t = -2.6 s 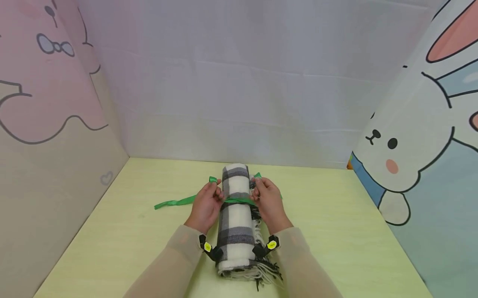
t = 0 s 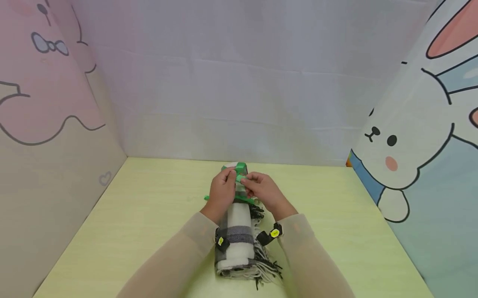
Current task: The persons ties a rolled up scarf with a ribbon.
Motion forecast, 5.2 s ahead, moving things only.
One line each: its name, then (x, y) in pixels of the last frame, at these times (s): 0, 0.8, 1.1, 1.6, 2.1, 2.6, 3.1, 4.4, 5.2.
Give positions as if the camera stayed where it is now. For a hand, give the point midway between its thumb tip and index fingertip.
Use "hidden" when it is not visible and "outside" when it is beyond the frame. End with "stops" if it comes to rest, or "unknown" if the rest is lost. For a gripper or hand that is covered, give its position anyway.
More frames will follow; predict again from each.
green ribbon: (240, 179) (240, 183) (238, 185) (240, 189) (238, 190) (237, 190) (239, 190) (238, 193) (238, 198)
left hand: (237, 170) (239, 177) (239, 185) (232, 189) (231, 188) (233, 182) (233, 183) (215, 185) (184, 194)
right hand: (241, 183) (246, 183) (244, 185) (242, 183) (240, 180) (237, 181) (251, 182) (300, 177) (310, 190)

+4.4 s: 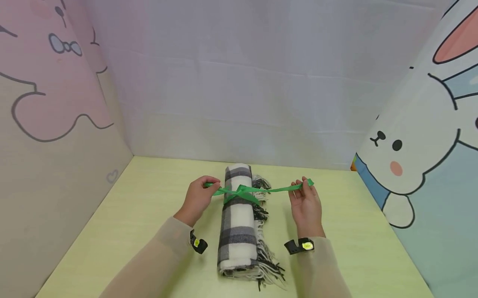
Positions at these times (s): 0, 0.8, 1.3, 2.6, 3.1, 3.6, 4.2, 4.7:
left hand: (219, 184) (188, 191) (178, 192) (146, 190) (137, 196) (134, 202) (168, 196) unknown
right hand: (304, 178) (314, 192) (315, 196) (342, 191) (346, 197) (348, 201) (313, 194) unknown

